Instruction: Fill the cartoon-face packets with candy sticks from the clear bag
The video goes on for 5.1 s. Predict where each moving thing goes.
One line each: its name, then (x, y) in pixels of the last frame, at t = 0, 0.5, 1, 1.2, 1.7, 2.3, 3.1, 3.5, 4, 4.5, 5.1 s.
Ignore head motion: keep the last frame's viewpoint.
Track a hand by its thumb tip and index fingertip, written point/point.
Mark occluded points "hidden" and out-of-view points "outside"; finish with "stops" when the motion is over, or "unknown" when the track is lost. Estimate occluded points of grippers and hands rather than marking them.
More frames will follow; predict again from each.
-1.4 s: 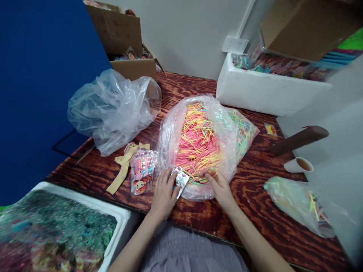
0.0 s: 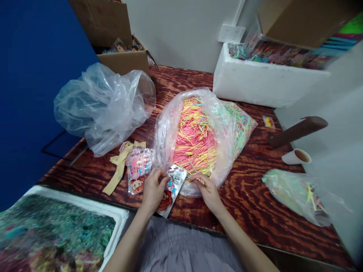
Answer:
cartoon-face packet: (170, 190) (171, 191) (170, 190) (169, 191) (172, 191) (168, 189) (138, 168) (139, 162) (138, 174) stops
bunch of candy sticks: (199, 181) (199, 180) (199, 181) (199, 178) (186, 166) (174, 181) hidden hidden hidden hidden hidden
bunch of candy sticks: hidden hidden hidden hidden hidden hidden hidden hidden (185, 150) (183, 154) (199, 166)
left hand: (167, 177)/(166, 179) (170, 176)/(172, 176) (173, 177)/(171, 181) (170, 178)/(169, 181) (177, 181)/(180, 182) (172, 180)/(176, 178) (139, 164)/(139, 163) (140, 163)/(137, 156) (155, 168)/(157, 162) (174, 153)/(172, 142) (185, 165)/(189, 157)
right hand: (195, 180)/(191, 182) (195, 180)/(190, 182) (194, 181)/(190, 183) (196, 177)/(192, 179) (192, 155)/(190, 156) (182, 173)/(179, 167) (182, 161)/(178, 162) (178, 162)/(177, 162) (189, 151)/(184, 153) (186, 157)/(181, 159) (198, 169)/(195, 169)

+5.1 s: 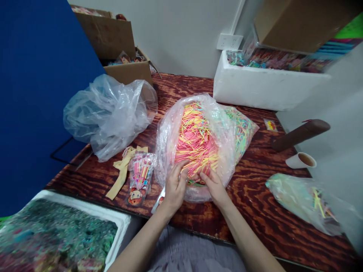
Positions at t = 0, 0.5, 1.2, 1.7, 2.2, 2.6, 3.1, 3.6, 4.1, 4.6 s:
cartoon-face packet: (161, 199) (161, 199) (173, 193) (170, 194) (162, 191) (164, 194) (170, 195) (172, 193) (168, 192) (172, 196)
bunch of candy sticks: (200, 171) (201, 185) (197, 187) (198, 186) (201, 171) (198, 170) (201, 170) (189, 168) (185, 173) (183, 173)
left hand: (186, 170)/(190, 162) (191, 186)/(192, 172) (173, 181)/(168, 179) (167, 177)/(169, 181) (160, 174)/(160, 176) (166, 180)/(168, 180) (170, 181)/(169, 191) (174, 183)/(175, 186) (170, 181)/(171, 183) (174, 183)/(177, 184)
right hand: (199, 173)/(196, 173) (197, 186)/(193, 186) (194, 186)/(189, 188) (194, 186)/(189, 189) (202, 172)/(199, 174) (203, 174)/(199, 173) (200, 169)/(199, 169) (193, 156)/(190, 159) (189, 160)/(185, 166) (189, 159)/(185, 162)

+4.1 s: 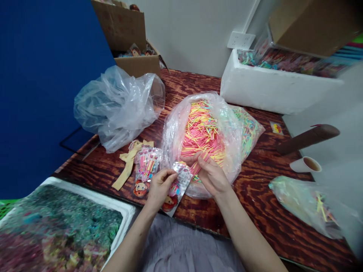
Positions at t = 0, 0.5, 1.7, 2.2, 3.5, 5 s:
cartoon-face packet: (176, 185) (179, 189) (169, 190) (147, 167) (145, 171) (145, 171)
cartoon-face packet: hidden hidden hidden (173, 187) (173, 187) (180, 185)
bunch of candy sticks: (195, 168) (192, 168) (166, 189) hidden hidden hidden
bunch of candy sticks: hidden hidden hidden hidden (198, 169) (204, 179)
left hand: (177, 175)/(177, 178) (181, 178)/(183, 179) (166, 179)/(166, 176) (144, 155)/(144, 157) (198, 174)/(195, 159) (182, 180)/(175, 171)
right hand: (200, 156)/(194, 161) (198, 155)/(195, 157) (179, 182)/(174, 173) (189, 164)/(187, 165) (200, 177)/(197, 175) (203, 179)/(198, 182)

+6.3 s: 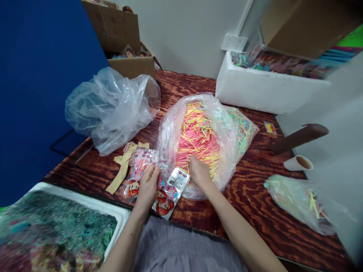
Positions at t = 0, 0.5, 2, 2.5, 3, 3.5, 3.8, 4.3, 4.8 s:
cartoon-face packet: (161, 187) (161, 191) (168, 190) (169, 192) (157, 197) (129, 176) (135, 173) (139, 164) (136, 172)
bunch of candy sticks: (189, 162) (197, 162) (187, 169) (188, 172) (168, 186) (143, 177) (143, 171) hidden hidden
left hand: (160, 167)/(160, 175) (165, 174)/(169, 175) (173, 178)/(177, 179) (174, 179)/(179, 181) (165, 178)/(169, 176) (141, 176)/(141, 174) (142, 167)/(140, 165) (143, 161)/(143, 159) (152, 166)/(144, 154)
right hand: (190, 163)/(189, 164) (193, 157)/(193, 160) (190, 162)/(186, 164) (191, 164)/(187, 166) (174, 175)/(169, 175) (185, 163)/(182, 163) (182, 165)/(182, 165) (181, 162)/(181, 163) (182, 162)/(181, 162)

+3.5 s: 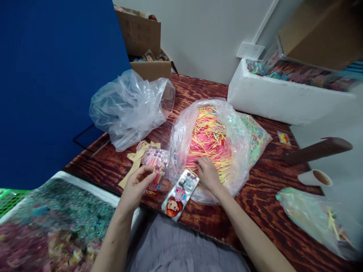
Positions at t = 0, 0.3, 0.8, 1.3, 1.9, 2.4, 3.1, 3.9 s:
cartoon-face packet: (154, 172) (157, 169) (158, 162) (156, 169) stops
bunch of candy sticks: hidden hidden hidden hidden (202, 151) (217, 152) (227, 162) hidden
left hand: (156, 174)/(155, 172) (157, 165)/(154, 163) (156, 159)/(155, 157) (163, 165)/(157, 152) (180, 177)/(178, 162) (189, 178)/(189, 166) (202, 180)/(199, 190) (217, 193)/(220, 175)
right hand: (196, 165)/(193, 165) (193, 167)/(192, 167) (192, 164)/(191, 165) (192, 164)/(191, 164) (204, 154)/(203, 157) (214, 152)/(214, 155) (225, 160)/(225, 160) (208, 186)/(205, 181)

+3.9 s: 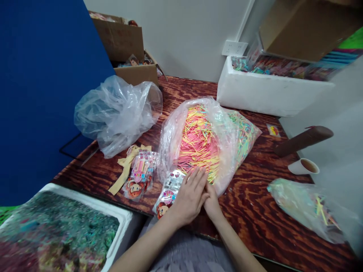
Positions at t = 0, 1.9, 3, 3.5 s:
cartoon-face packet: (168, 194) hidden (176, 190) (174, 188)
bunch of candy sticks: hidden (198, 186) (196, 170) (180, 185)
right hand: (197, 185)/(195, 180) (195, 186)/(189, 187) (197, 163)/(194, 165) (186, 175)/(185, 165)

